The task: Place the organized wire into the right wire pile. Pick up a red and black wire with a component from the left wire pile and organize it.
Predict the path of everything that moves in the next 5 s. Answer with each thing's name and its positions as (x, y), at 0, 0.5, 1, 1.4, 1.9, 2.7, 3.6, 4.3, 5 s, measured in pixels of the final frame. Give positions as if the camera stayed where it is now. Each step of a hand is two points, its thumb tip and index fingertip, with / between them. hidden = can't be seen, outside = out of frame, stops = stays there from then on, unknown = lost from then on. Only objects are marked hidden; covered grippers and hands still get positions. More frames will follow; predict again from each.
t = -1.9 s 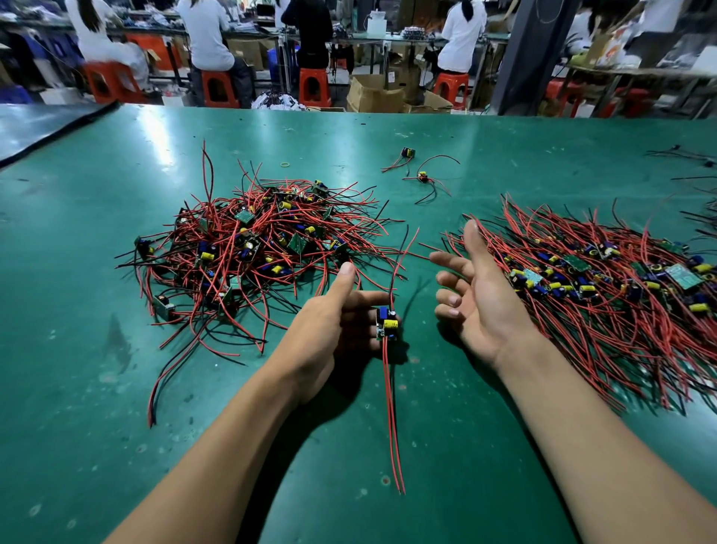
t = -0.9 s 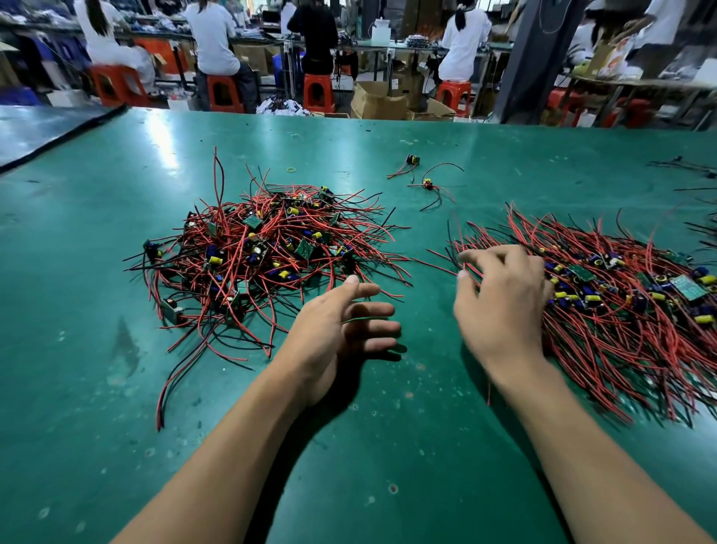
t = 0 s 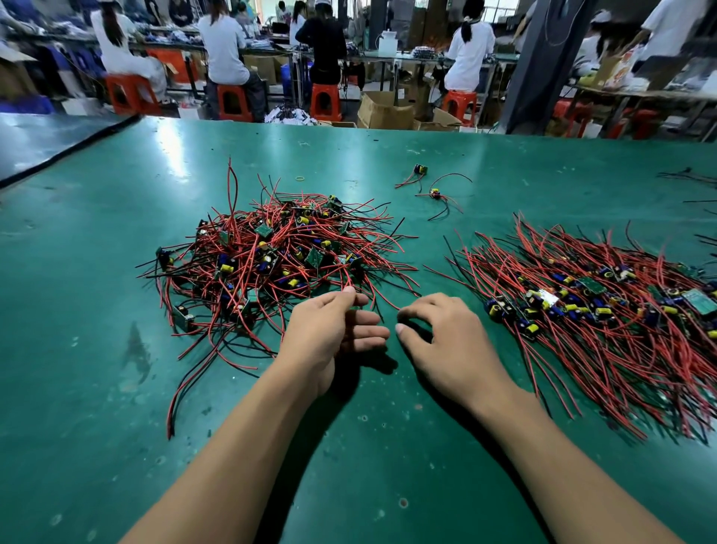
red and black wire with small circuit board: (352, 267) (366, 282) (405, 291) (461, 273) (411, 325) (401, 339) (399, 352) (398, 355) (401, 346)
left hand: (354, 286)/(370, 302) (435, 355)/(435, 382) (367, 265)/(418, 332) (409, 324)/(413, 314) (417, 327)/(416, 315) (407, 324)/(418, 332) (413, 340)/(417, 353) (412, 341)/(419, 354) (401, 326)/(409, 333)
right hand: (399, 325)/(397, 318) (411, 343)/(398, 285) (417, 290)/(412, 271) (460, 258)/(436, 251) (401, 297)/(394, 306) (398, 312)/(388, 321) (437, 285)/(434, 281) (453, 279)/(456, 270) (396, 314)/(383, 315)

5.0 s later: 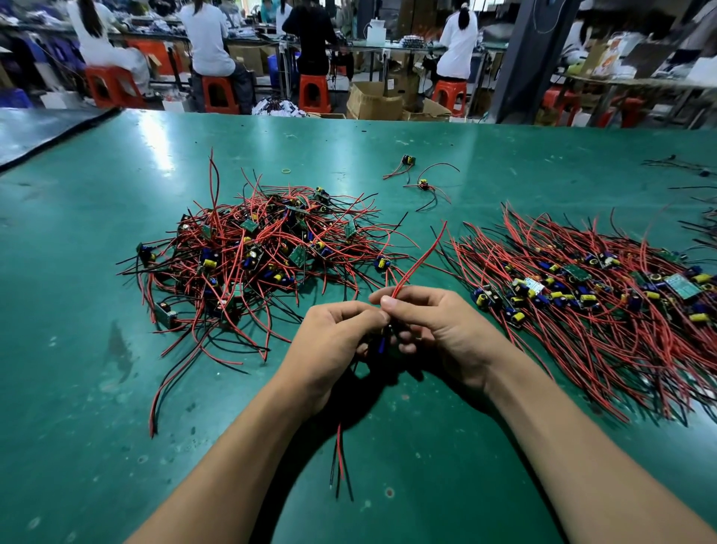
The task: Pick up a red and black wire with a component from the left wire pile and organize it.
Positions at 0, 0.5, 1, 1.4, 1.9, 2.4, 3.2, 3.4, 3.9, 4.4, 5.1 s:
red and black wire with small circuit board: (385, 338) (383, 352) (385, 356) (384, 357) (373, 314) (360, 282) (391, 313) (396, 317) (398, 323) (397, 333) (395, 348)
left hand: (385, 318)/(393, 325) (397, 336)/(405, 347) (402, 341)/(409, 352) (402, 339)/(409, 352) (375, 290)/(382, 299) (353, 267)/(357, 285) (393, 299)/(390, 312) (392, 308)/(388, 311) (392, 319)/(399, 311) (396, 319)/(402, 325) (406, 325)/(417, 335)
right hand: (380, 306)/(367, 307) (423, 272)/(430, 280) (437, 266)/(461, 277) (438, 272)/(461, 279) (419, 266)/(427, 286) (371, 292)/(374, 295) (394, 308)/(403, 315) (392, 302)/(400, 308) (392, 301)/(387, 294) (384, 302)/(377, 302) (387, 301)/(393, 305)

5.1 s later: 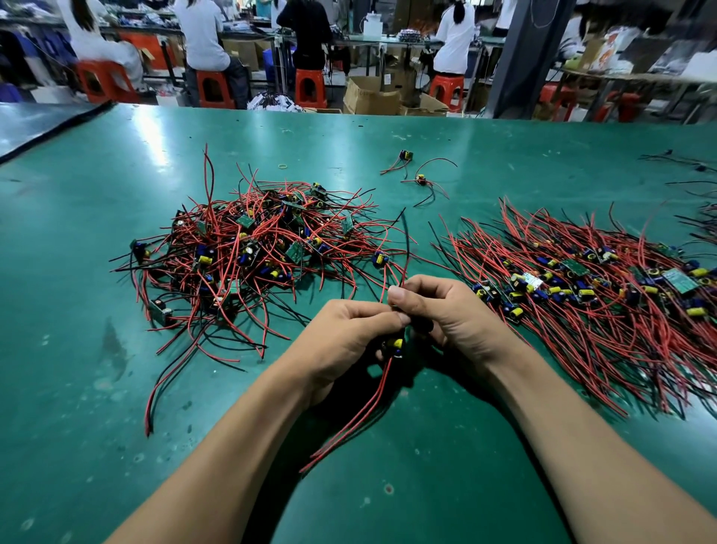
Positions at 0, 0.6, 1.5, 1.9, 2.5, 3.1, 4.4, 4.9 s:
red and black wire with small circuit board: (394, 343) (383, 336) (389, 351) (388, 350) (380, 339) (386, 344) (399, 324) (399, 305)
left hand: (405, 320)/(416, 330) (391, 312)/(402, 321) (410, 328)/(417, 341) (407, 330)/(417, 328) (391, 313)/(398, 313) (404, 324)/(402, 329) (372, 269)/(403, 297) (344, 262)/(382, 272)
right hand: (386, 295)/(392, 299) (382, 297)/(381, 297) (440, 251)/(447, 273) (451, 244)/(457, 263) (380, 296)/(374, 298) (408, 267)/(404, 282) (465, 236)/(457, 249) (379, 307)/(381, 284)

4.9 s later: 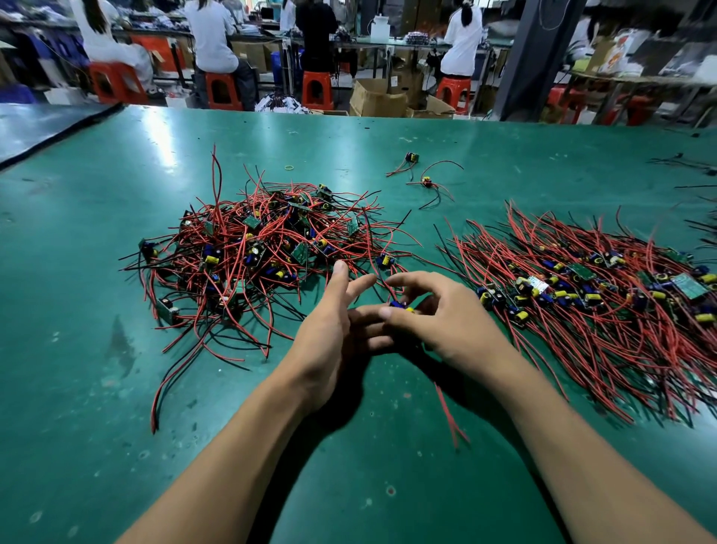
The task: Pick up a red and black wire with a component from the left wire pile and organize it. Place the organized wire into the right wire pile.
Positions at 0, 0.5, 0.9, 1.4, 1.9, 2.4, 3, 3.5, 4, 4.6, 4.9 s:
red and black wire with small circuit board: (403, 307) (495, 282) hidden hidden hidden hidden hidden hidden hidden hidden hidden
red and black wire with small circuit board: (384, 261) (384, 261) (386, 265) (387, 274) (390, 281) (426, 266) (422, 343) (402, 327) (407, 334) (397, 351) (396, 355)
left hand: (349, 264)/(387, 274) (380, 303)/(393, 301) (384, 311)/(400, 316) (398, 310)/(408, 323) (411, 302)/(416, 333) (383, 291)/(398, 305) (414, 319)/(405, 324) (394, 319)/(398, 310) (399, 317)/(410, 316) (406, 339)/(407, 352) (410, 339)/(411, 354)
right hand: (383, 309)/(386, 286) (474, 272)/(488, 262) (416, 294)/(427, 308) (427, 289)/(434, 302) (392, 316)/(400, 271) (434, 256)/(417, 259) (396, 266)/(384, 298) (395, 289)/(388, 294) (396, 295)/(380, 299) (409, 279)/(400, 294) (433, 259)/(424, 279)

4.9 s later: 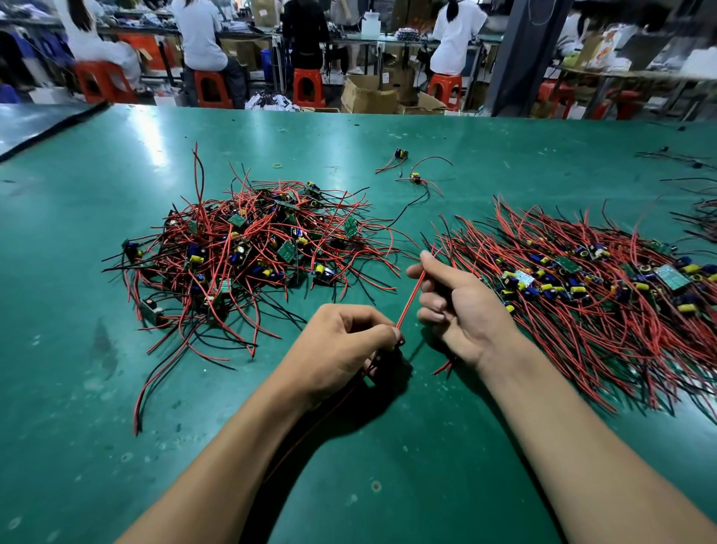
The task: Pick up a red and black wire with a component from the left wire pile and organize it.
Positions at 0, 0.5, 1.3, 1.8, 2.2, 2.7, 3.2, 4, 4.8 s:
red and black wire with small circuit board: (383, 351) (383, 355) (381, 344) (374, 346) (378, 349) (376, 347) (369, 292) (366, 269) (383, 315)
left hand: (397, 335)/(398, 349) (399, 336)/(401, 348) (386, 319)/(391, 326) (385, 322)/(394, 333) (390, 324)/(398, 336) (385, 320)/(392, 330) (365, 291)/(365, 273) (362, 287)/(355, 263) (384, 307)/(385, 301)
right hand: (420, 254)/(411, 274) (443, 249)/(435, 257) (440, 235)/(406, 258) (408, 266)/(393, 265) (447, 239)/(441, 255) (451, 237)/(443, 262) (383, 293)/(380, 295) (378, 260)/(368, 281) (374, 294)/(385, 301)

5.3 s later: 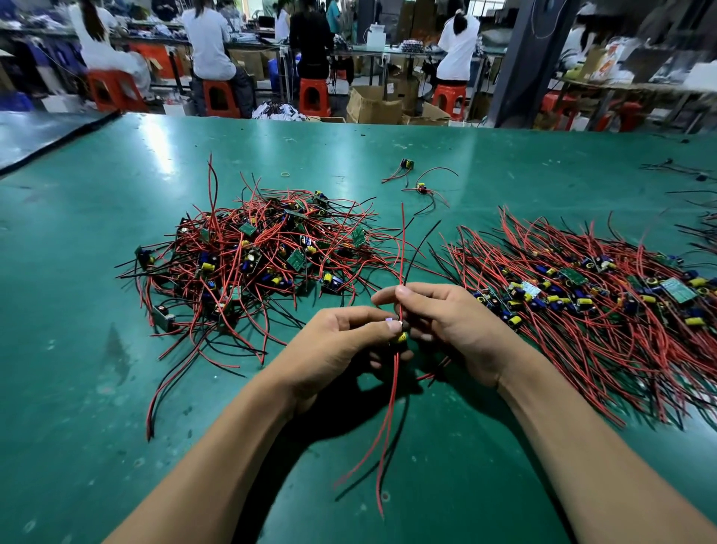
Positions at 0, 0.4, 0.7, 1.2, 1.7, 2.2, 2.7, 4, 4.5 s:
red and black wire with small circuit board: (398, 333) (394, 336) (394, 329) (384, 338) (383, 348) (384, 355) stops
left hand: (397, 328)/(405, 328) (393, 325)/(400, 323) (390, 314)/(398, 320) (389, 315)/(395, 334) (392, 328)/(397, 342) (392, 329)/(396, 347) (392, 333)/(398, 350) (397, 330)/(399, 346) (392, 330)/(394, 346)
right hand: (393, 288)/(374, 302) (386, 304)/(397, 317) (387, 297)/(386, 306) (380, 308)/(393, 310) (402, 284)/(416, 287) (448, 253)/(438, 266) (458, 251)/(453, 265) (438, 272)/(435, 270) (446, 267)/(443, 271)

